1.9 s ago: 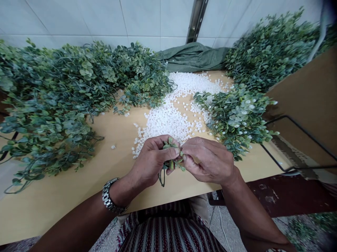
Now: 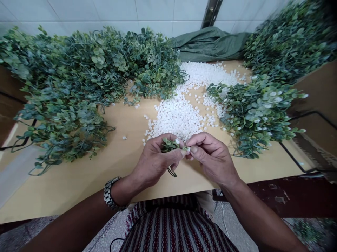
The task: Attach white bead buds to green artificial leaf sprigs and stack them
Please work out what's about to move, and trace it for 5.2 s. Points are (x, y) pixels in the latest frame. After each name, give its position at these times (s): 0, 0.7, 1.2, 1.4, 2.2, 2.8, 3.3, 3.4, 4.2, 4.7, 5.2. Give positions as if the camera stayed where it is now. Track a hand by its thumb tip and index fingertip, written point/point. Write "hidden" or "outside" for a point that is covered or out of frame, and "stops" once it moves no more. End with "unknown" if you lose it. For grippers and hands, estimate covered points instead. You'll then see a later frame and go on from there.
white bead bud: (189, 149) (183, 146) (188, 148) (187, 149) (186, 147) (185, 147) (186, 146) (185, 146) stops
left hand: (191, 155)/(183, 149) (184, 147)/(179, 149) (182, 149)/(179, 150) (183, 151)/(182, 151) (179, 150)/(181, 154) (179, 151)/(183, 153) (179, 151)/(182, 155) (178, 151)/(183, 155) (179, 148)/(182, 149) (177, 149)/(181, 155) (179, 148)/(178, 158)

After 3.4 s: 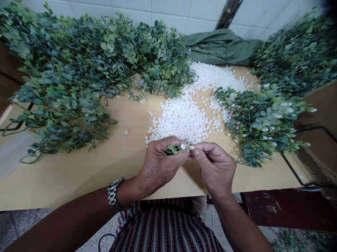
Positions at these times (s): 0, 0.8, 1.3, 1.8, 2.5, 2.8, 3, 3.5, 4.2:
green artificial leaf sprig: (175, 150) (173, 149) (174, 148) (174, 150) (174, 151) (175, 149) (176, 153) (195, 155) hidden
left hand: (185, 152)/(191, 157) (186, 149)/(189, 151) (184, 150)/(188, 157) (186, 150)/(185, 160) (188, 152)/(188, 159) (189, 149)/(187, 151) (186, 157)/(188, 151) (200, 166)/(200, 156) (193, 169)/(198, 160)
right hand: (192, 150)/(191, 151) (192, 150)/(191, 152) (192, 152)/(189, 151) (190, 152)/(190, 150) (190, 155)/(186, 153) (192, 157)/(190, 149) (203, 154)/(200, 150) (209, 158)/(209, 161) (202, 160)/(198, 167)

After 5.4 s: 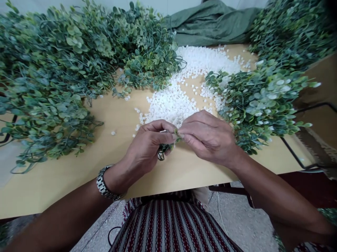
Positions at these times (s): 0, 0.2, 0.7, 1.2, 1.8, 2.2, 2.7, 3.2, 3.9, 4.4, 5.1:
green artificial leaf sprig: (170, 142) (155, 142) (154, 149) (164, 151) (174, 152) (176, 152) (170, 152) (166, 153) (171, 158) (172, 158) (174, 156)
white bead bud: hidden hidden hidden (180, 145) (180, 151) (181, 148) (181, 153) (181, 156) (181, 162) (180, 160) (178, 152)
left hand: (178, 138)/(174, 136) (164, 140)/(158, 137) (162, 145)/(158, 144) (169, 149)/(168, 151) (176, 152)/(179, 155) (178, 149)/(179, 152) (176, 152)/(179, 158) (172, 155)/(177, 163) (175, 158)/(176, 170) (175, 157)/(177, 166) (177, 150)/(179, 155)
right hand: (183, 133)/(177, 139) (182, 138)/(178, 142) (176, 145)/(174, 148) (181, 144)/(179, 146) (181, 151)/(177, 150) (181, 151)/(178, 149) (181, 152)/(180, 153) (180, 155)/(179, 157) (178, 160)/(181, 160) (179, 159)/(182, 158) (180, 150)/(182, 148)

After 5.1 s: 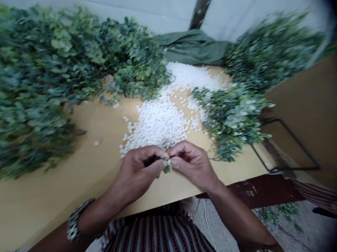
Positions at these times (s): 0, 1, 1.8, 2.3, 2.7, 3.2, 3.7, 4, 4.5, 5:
green artificial leaf sprig: hidden hidden (62, 130) (100, 98) (107, 136) (118, 144) (141, 137) (149, 140) (158, 148) (156, 150)
left hand: (168, 161)/(170, 166) (72, 155)/(83, 159) (36, 157)/(44, 153) (43, 160)/(45, 158) (113, 137)/(112, 127) (138, 143)/(127, 144) (157, 139)/(152, 137) (166, 141)/(160, 142) (174, 147)/(169, 148) (170, 151)/(163, 153)

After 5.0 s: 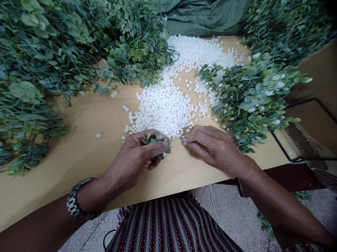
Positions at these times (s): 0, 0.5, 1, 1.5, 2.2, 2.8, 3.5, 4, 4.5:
green artificial leaf sprig: (156, 143) (157, 145) (159, 149) (163, 150) (161, 146) stops
white bead bud: hidden hidden (188, 150) (181, 149) (180, 144) (178, 140) stops
left hand: (172, 144)/(165, 146) (171, 149)/(167, 151) (177, 150)/(174, 154) (182, 155)/(180, 154) (176, 149)/(177, 152) (175, 148)/(175, 149) (175, 146)/(171, 150) stops
right hand: (191, 142)/(187, 143) (188, 148)/(188, 154) (190, 151)/(192, 154) (181, 151)/(185, 153) (180, 144)/(181, 147) (179, 140)/(180, 144) (182, 145)/(180, 145) stops

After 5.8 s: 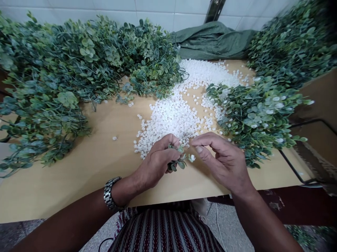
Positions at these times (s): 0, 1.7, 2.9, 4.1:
left hand: (180, 156)/(179, 152) (187, 167)/(199, 167) (185, 153)/(184, 155) (185, 149)/(183, 154)
right hand: (197, 148)/(193, 148) (201, 152)/(199, 150) (192, 153)/(194, 156) (190, 148)/(191, 152)

